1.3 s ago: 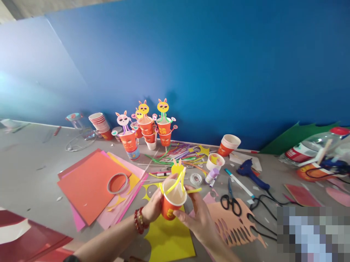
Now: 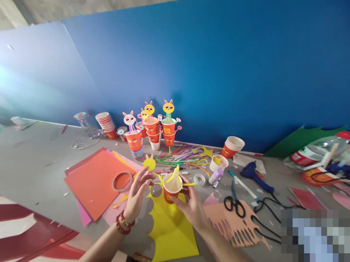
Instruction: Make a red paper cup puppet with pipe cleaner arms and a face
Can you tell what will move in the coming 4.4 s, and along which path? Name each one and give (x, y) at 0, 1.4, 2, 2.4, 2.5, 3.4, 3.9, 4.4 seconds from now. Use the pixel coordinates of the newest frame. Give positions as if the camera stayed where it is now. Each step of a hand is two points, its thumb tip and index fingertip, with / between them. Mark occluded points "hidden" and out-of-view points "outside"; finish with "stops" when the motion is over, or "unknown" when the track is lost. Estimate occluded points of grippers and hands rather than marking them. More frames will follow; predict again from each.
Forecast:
red paper cup with yellow pipe cleaners: (172, 188) (149, 178) (147, 181) (151, 185) stops
yellow paper bunny face: (149, 164) (135, 162) (138, 162) (135, 160) (145, 169) (170, 195) (174, 197) (178, 198)
small clear tape roll: (200, 180) (200, 180) (200, 180) (200, 180) (200, 180) (189, 192) (190, 186) (195, 185)
left hand: (148, 180)/(148, 167) (147, 182)/(137, 166) (146, 179)/(140, 165) (137, 176)/(134, 164) (143, 180)/(144, 173) (176, 192)/(180, 186) (178, 212)/(178, 201) (179, 213)/(180, 201)
right hand: (173, 195)/(179, 176) (158, 183)/(162, 177) (183, 191)/(181, 186) (207, 190)/(204, 185) (209, 190)/(205, 184) (199, 200)/(193, 196) (200, 195)/(191, 190) (223, 207)/(220, 208)

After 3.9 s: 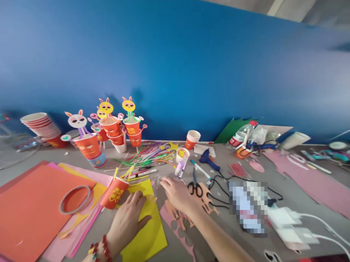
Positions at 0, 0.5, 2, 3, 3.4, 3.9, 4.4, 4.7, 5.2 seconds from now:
large white tape ring: (76, 199) (76, 199) (155, 198) (148, 193) (149, 191) (149, 191) (147, 194) (145, 197) (83, 190)
left hand: (148, 211)/(147, 200) (148, 212)/(148, 200) (154, 207)/(156, 215) (153, 202)/(157, 203) (154, 203)/(157, 203) (153, 199)/(154, 203) (149, 198)/(152, 203) (148, 199)/(150, 207) (90, 199)/(93, 195)
right hand: (167, 188)/(159, 185) (185, 193)/(183, 194) (168, 200)/(164, 186) (160, 198)/(158, 199) (160, 197)/(160, 200) (160, 195)/(161, 200) (158, 198)/(159, 202) (158, 205)/(156, 209) (158, 204)/(160, 208)

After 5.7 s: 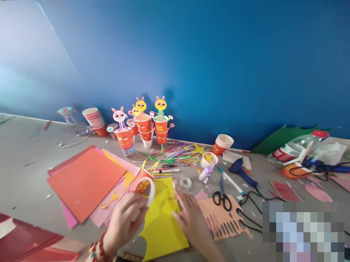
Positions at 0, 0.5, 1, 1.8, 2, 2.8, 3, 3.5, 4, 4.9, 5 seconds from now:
yellow paper bunny face: (169, 196) (169, 196) (169, 196) (172, 197) (172, 194) (179, 197) (179, 197) (178, 195) (179, 196) (186, 196) (185, 197)
large white tape ring: (143, 191) (155, 210) (153, 210) stops
left hand: (142, 205)/(147, 203) (164, 218)/(162, 214) (172, 211)/(170, 197) (171, 199)/(172, 194) (176, 193)/(174, 197) (179, 197)/(182, 202) (181, 196)/(183, 201) (179, 196)/(179, 203) (178, 196)/(174, 201) (180, 200)/(181, 188) (183, 199)/(181, 199)
right hand: (179, 210)/(174, 190) (180, 208)/(180, 184) (183, 206)/(182, 184) (191, 200)/(190, 193) (189, 201)/(187, 205) (184, 197)/(184, 198) (184, 197)/(183, 199) (183, 198)/(185, 190) (185, 198)/(186, 206) (192, 195)/(194, 205) (190, 197)/(191, 206)

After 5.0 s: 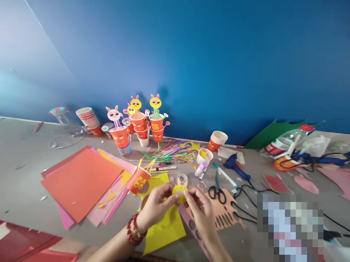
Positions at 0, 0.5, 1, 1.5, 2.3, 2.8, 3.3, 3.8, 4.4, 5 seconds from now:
yellow paper bunny face: (180, 192) (180, 190) (181, 188) (180, 188) (179, 188) (179, 189) (178, 188) (178, 189) (174, 190) (171, 207)
left hand: (179, 194)/(177, 195) (175, 190)/(173, 197) (175, 192)/(176, 198) (176, 195)/(179, 199) (175, 196)/(178, 201) (175, 195)/(177, 201) (174, 196)/(177, 200) (174, 196)/(177, 202) (169, 187)/(169, 194) (176, 204)/(178, 210)
right hand: (185, 191)/(187, 201) (188, 190)/(189, 196) (182, 195)/(181, 192) (184, 195)/(180, 193) (183, 196)/(179, 195) (183, 195)/(180, 195) (183, 195)/(178, 194) (183, 195)/(179, 196) (205, 189)/(203, 193) (179, 199)/(179, 204)

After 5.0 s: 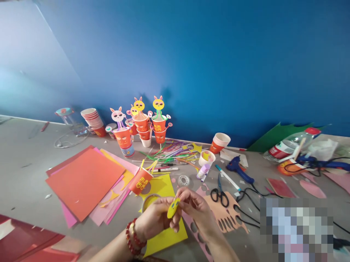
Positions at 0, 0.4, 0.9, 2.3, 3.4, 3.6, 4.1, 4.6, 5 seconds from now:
red paper cup with yellow pipe cleaners: (141, 181) (142, 178) (155, 191) (178, 212) stops
yellow paper bunny face: (173, 208) (184, 190) (195, 186) (198, 178) (191, 177) stops
left hand: (178, 206)/(180, 212) (146, 176)/(136, 160) (156, 190)/(153, 170) (178, 213)/(177, 187) (179, 213)/(179, 188) (180, 213)/(180, 188) (181, 215)/(179, 185) stops
right hand: (181, 201)/(181, 205) (191, 191)/(191, 196) (204, 184)/(203, 189) (208, 178)/(209, 182) (200, 176)/(202, 181) (200, 176)/(203, 181) (190, 181)/(196, 179) stops

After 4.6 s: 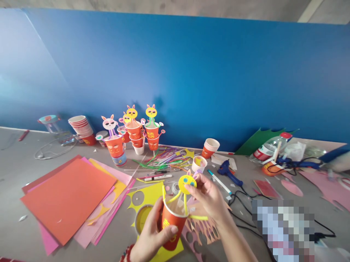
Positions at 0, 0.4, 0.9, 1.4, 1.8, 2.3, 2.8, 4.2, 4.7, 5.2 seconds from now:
yellow paper bunny face: (187, 184) (187, 184) (186, 184) (188, 192) (193, 222) (194, 238) (195, 223) (192, 197) stops
left hand: (176, 225)/(173, 194) (176, 227)/(172, 194) (175, 226)/(171, 193) (176, 231)/(171, 195) (178, 240)/(170, 202) (179, 239)/(171, 207) (179, 240)/(170, 205) (179, 244)/(172, 201) (179, 242)/(171, 201) (178, 242)/(170, 201)
right hand: (185, 186)/(191, 186) (184, 186)/(190, 185) (184, 186)/(190, 185) (191, 194)/(196, 193) (202, 221)/(198, 222) (202, 235)/(201, 237) (196, 223)/(200, 226) (191, 198)/(196, 198) (190, 197)/(192, 196) (187, 196)/(192, 198)

